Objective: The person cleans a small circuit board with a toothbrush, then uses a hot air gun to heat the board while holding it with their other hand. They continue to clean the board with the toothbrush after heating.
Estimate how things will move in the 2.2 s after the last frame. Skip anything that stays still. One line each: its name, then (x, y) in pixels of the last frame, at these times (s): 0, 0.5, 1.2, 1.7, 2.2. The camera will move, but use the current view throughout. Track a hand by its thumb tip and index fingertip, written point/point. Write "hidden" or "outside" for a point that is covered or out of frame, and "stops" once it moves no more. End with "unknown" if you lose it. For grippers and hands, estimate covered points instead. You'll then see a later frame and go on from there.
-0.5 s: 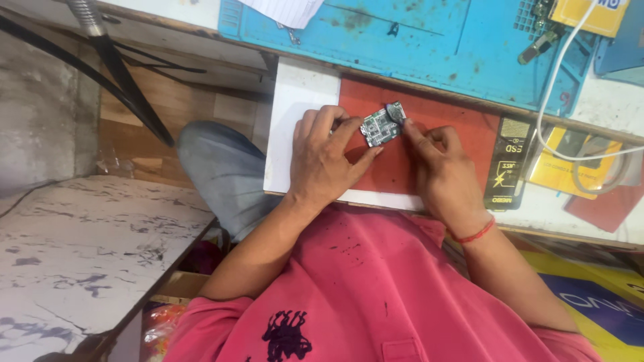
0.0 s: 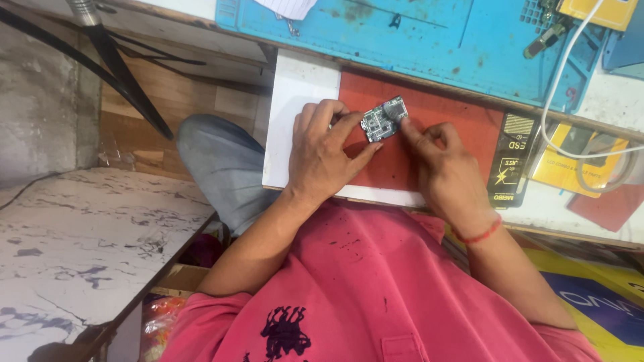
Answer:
dark toothbrush: (401, 119) (407, 123) (408, 118) (405, 125) (389, 133)
right hand: (428, 169)/(404, 133) (427, 154)/(410, 120) (431, 158)/(411, 123) (426, 157)/(409, 119) (425, 162)/(401, 125)

